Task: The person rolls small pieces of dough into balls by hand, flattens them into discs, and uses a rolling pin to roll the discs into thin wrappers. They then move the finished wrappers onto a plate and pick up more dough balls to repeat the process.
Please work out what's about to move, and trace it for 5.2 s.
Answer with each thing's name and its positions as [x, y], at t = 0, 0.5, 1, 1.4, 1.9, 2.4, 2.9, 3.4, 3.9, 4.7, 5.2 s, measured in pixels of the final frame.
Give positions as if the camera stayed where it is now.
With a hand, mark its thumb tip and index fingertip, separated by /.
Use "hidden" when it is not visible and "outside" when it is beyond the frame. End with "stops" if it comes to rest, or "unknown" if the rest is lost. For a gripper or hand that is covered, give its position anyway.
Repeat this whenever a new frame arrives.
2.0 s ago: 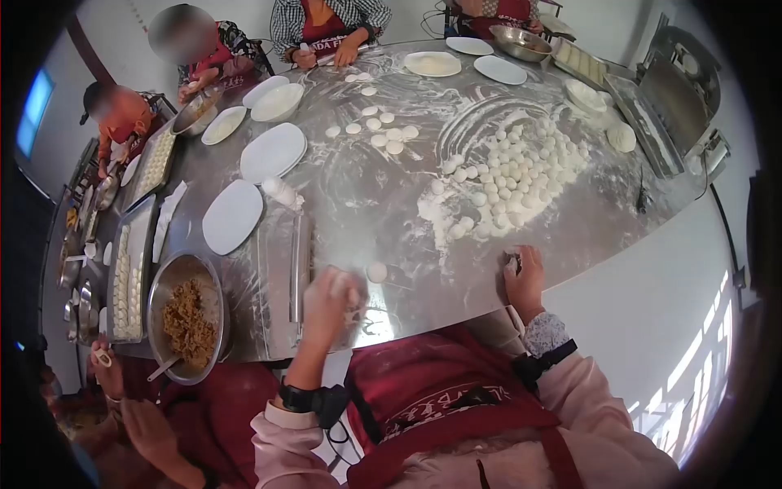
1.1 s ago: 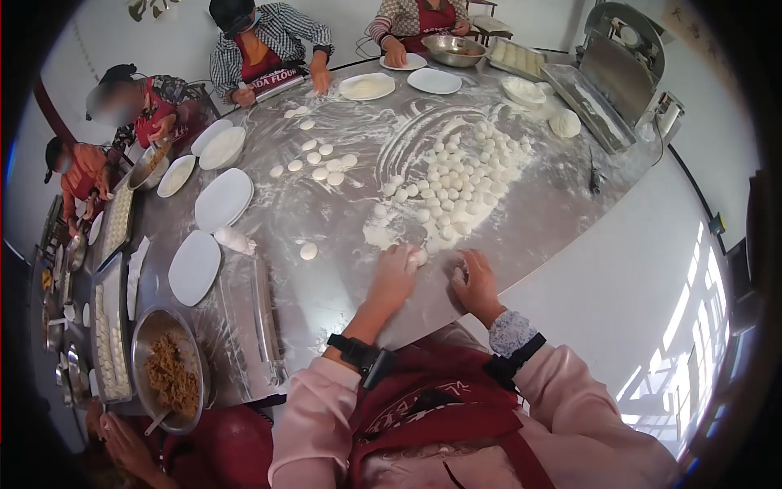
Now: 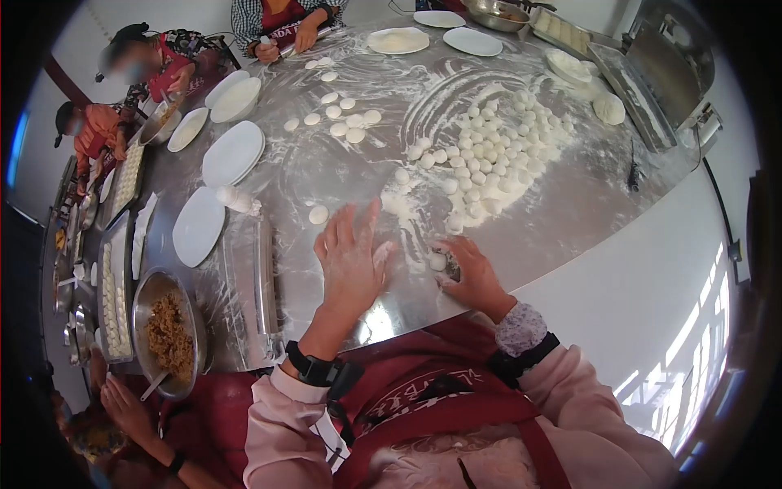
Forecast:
small white dough piece: [319, 214] [319, 214] [319, 214] [319, 214] [319, 214] [319, 214] [308, 190] [289, 177] stops
small white dough piece: [437, 260] [398, 271] hidden hidden hidden [332, 210] stops
small white dough piece: hidden hidden hidden [402, 267] [405, 272] [378, 240] [354, 211] [349, 201] stops
left hand: [391, 250]/[379, 211] [356, 246]/[353, 214] [428, 244]/[428, 208] [376, 248]/[371, 214] [391, 251]/[387, 215] [433, 263]/[428, 220] [362, 214]/[355, 187] [405, 227]/[419, 204] [385, 265]/[384, 246] [406, 237]/[394, 194] [379, 251]/[372, 220]
right hand: [441, 276]/[435, 243] [396, 283]/[396, 262] [459, 241]/[453, 215] [399, 279]/[402, 250] [406, 286]/[406, 263] [440, 220]/[444, 191] [396, 208]/[399, 177] [432, 264]/[429, 240] [417, 295]/[415, 271] [423, 262]/[421, 237] [404, 288]/[407, 261]

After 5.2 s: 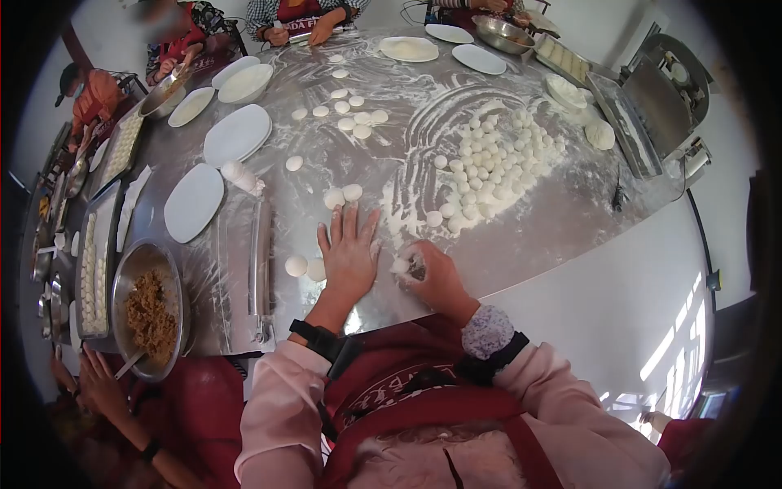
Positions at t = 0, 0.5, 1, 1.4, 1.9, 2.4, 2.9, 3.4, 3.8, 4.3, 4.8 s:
small white dough piece: [401, 265] [371, 275] [342, 285] [318, 293] stops
small white dough piece: hidden hidden [410, 261] hidden hidden hidden [349, 254] stops
small white dough piece: hidden hidden hidden hidden hidden [406, 270] [373, 267] [341, 264] [317, 261] stops
small white dough piece: hidden hidden hidden hidden hidden hidden hidden [414, 255] [393, 255] [366, 255] [339, 254]
small white dough piece: hidden hidden hidden hidden hidden hidden hidden hidden hidden [432, 257] [412, 254]
left hand: [378, 242]/[375, 211] [427, 244]/[427, 207] [379, 236]/[377, 204] [443, 247]/[442, 210] [382, 239]/[375, 205] [383, 235]/[376, 207] [421, 224]/[414, 177] [392, 233]/[386, 197] [447, 230]/[448, 193] [403, 229]/[401, 199] [449, 252]/[456, 217]
right hand: [401, 279]/[406, 252] [439, 233]/[438, 208] [411, 276]/[409, 258] [455, 245]/[459, 220] [411, 268]/[409, 253] [409, 284]/[410, 264] [447, 247]/[452, 219] [417, 262]/[418, 241] [472, 223]/[472, 201] [414, 274]/[423, 249] [491, 223]/[500, 200]

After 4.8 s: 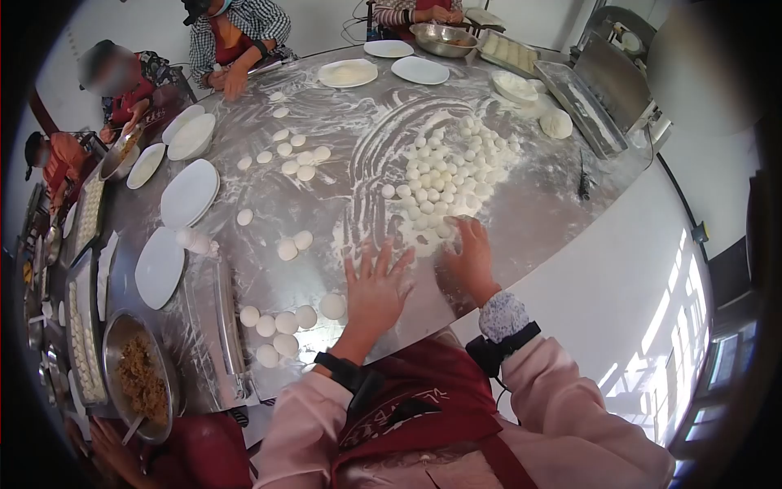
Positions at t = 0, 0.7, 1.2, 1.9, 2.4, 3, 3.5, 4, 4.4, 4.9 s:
small white dough piece: [249, 315] [249, 315] [249, 315] [249, 315] [249, 315] [249, 315] [249, 315] [241, 281] [244, 270] [244, 270]
small white dough piece: [354, 309] [325, 309] [325, 309] [325, 309] [325, 309] [325, 309] hidden hidden hidden hidden
small white dough piece: hidden hidden hidden [344, 304] [344, 304] [344, 304] [339, 291] [333, 279] hidden hidden
small white dough piece: hidden hidden [420, 266] [395, 297] [377, 259] [358, 216] stops
small white dough piece: hidden hidden hidden [430, 288] [434, 290] [478, 268] [470, 266] [462, 270] [459, 272] hidden
left hand: [408, 284]/[409, 248] [406, 268]/[404, 231] [371, 267]/[364, 236] [401, 297]/[397, 290] [425, 264]/[423, 230] [443, 271]/[444, 234] [347, 278]/[329, 245] [325, 289]/[283, 258] [389, 308]/[408, 281] [323, 293]/[321, 260]
right hand: [448, 247]/[453, 222] [419, 264]/[421, 243] [414, 273]/[418, 259] [424, 298]/[426, 279] [433, 302]/[437, 282] [471, 267]/[464, 261] [469, 263]/[463, 255] [463, 267]/[456, 261] [458, 269]/[455, 264] [452, 250]/[456, 229]

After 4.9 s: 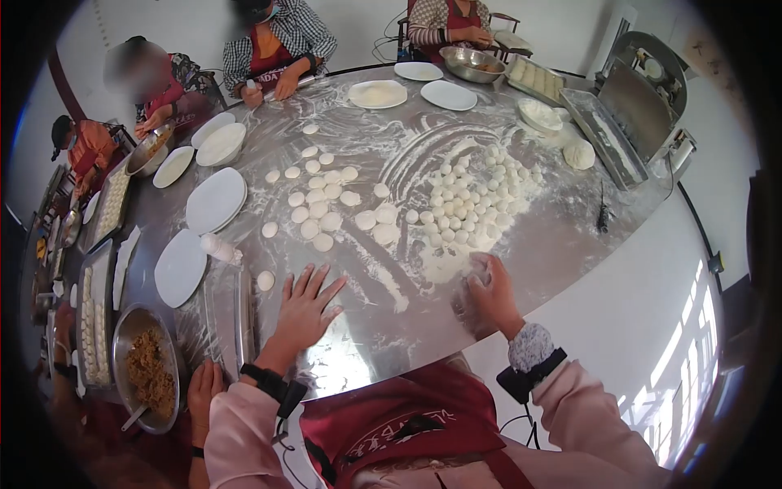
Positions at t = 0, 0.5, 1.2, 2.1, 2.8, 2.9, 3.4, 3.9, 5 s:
small white dough piece: hidden hidden hidden [287, 410] [262, 370] stops
left hand: [340, 310]/[342, 278] [339, 306]/[333, 273] [341, 307]/[333, 274] [339, 307]/[332, 277] [330, 302]/[331, 276] [333, 300]/[332, 272] [385, 298]/[377, 265] [379, 285]/[367, 245] [410, 299]/[410, 266]
right hand: [470, 278]/[475, 258] [436, 176]/[452, 151] [423, 278]/[406, 250] [371, 337]/[363, 323] [381, 340]/[380, 312] [404, 321]/[405, 296] [414, 276]/[419, 254] [399, 311]/[399, 286] [445, 282]/[443, 258]

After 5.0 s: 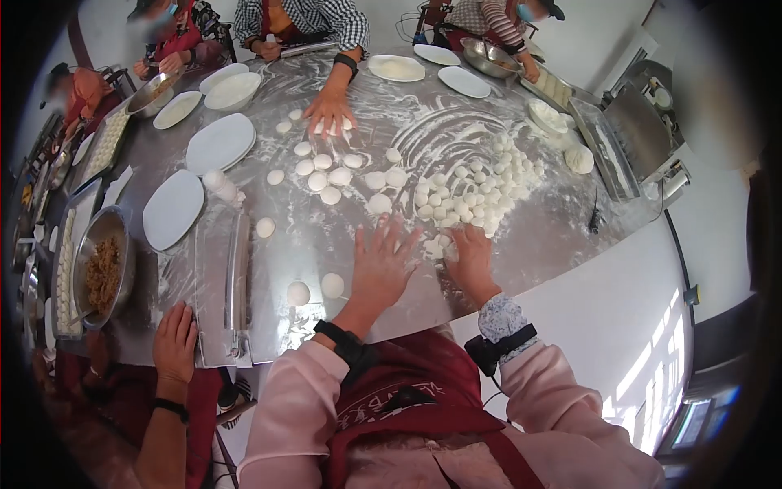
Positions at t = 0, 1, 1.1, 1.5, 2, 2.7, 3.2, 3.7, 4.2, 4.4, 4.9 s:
small white dough piece: hidden hidden hidden hidden [422, 270] hidden hidden [341, 288] stops
left hand: [416, 261]/[420, 227] [415, 263]/[420, 231] [392, 259]/[395, 227] [411, 236]/[414, 197] [393, 261]/[395, 230] [422, 259]/[425, 226] [423, 241]/[426, 201] [405, 259]/[409, 227] [437, 260]/[438, 224] [431, 262]/[430, 224] [400, 251]/[398, 217]
right hand: [448, 250]/[450, 225] [447, 263]/[456, 244] [430, 275]/[437, 257] [421, 262]/[424, 243] [413, 280]/[422, 254] [444, 242]/[450, 222] [419, 279]/[428, 254] [450, 260]/[461, 240] [458, 242]/[463, 226] [433, 213]/[438, 179] [464, 228]/[462, 207]

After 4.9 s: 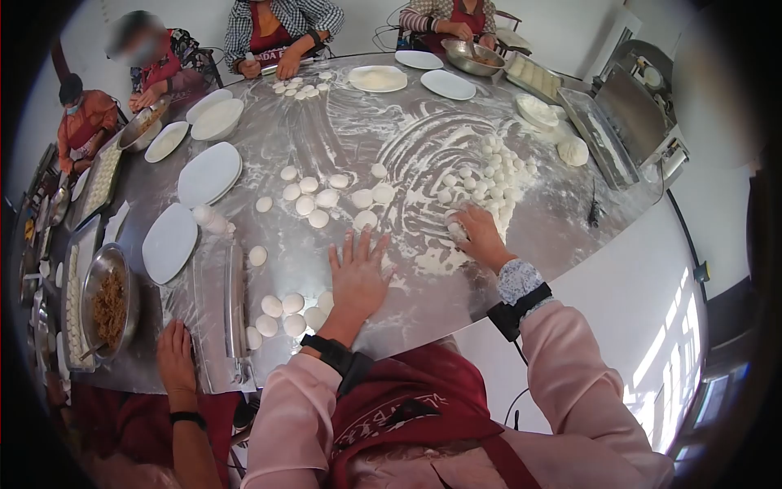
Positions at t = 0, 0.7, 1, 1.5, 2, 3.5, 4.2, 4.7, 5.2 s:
small white dough piece: hidden hidden hidden [402, 317] hidden [345, 297] stops
left hand: [391, 268]/[386, 235] [390, 268]/[384, 236] [389, 268]/[384, 237] [389, 267]/[384, 238] [436, 285]/[439, 252] [414, 273]/[411, 241] [446, 258]/[444, 224] [406, 256]/[401, 221] [445, 261]/[445, 231]
right hand: [456, 238]/[452, 217] [455, 248]/[458, 223] [434, 274]/[438, 249] [405, 319]/[404, 293] [464, 254]/[473, 231] [442, 244]/[439, 222] [456, 239]/[456, 214] [408, 297]/[413, 277] [467, 249]/[472, 226]

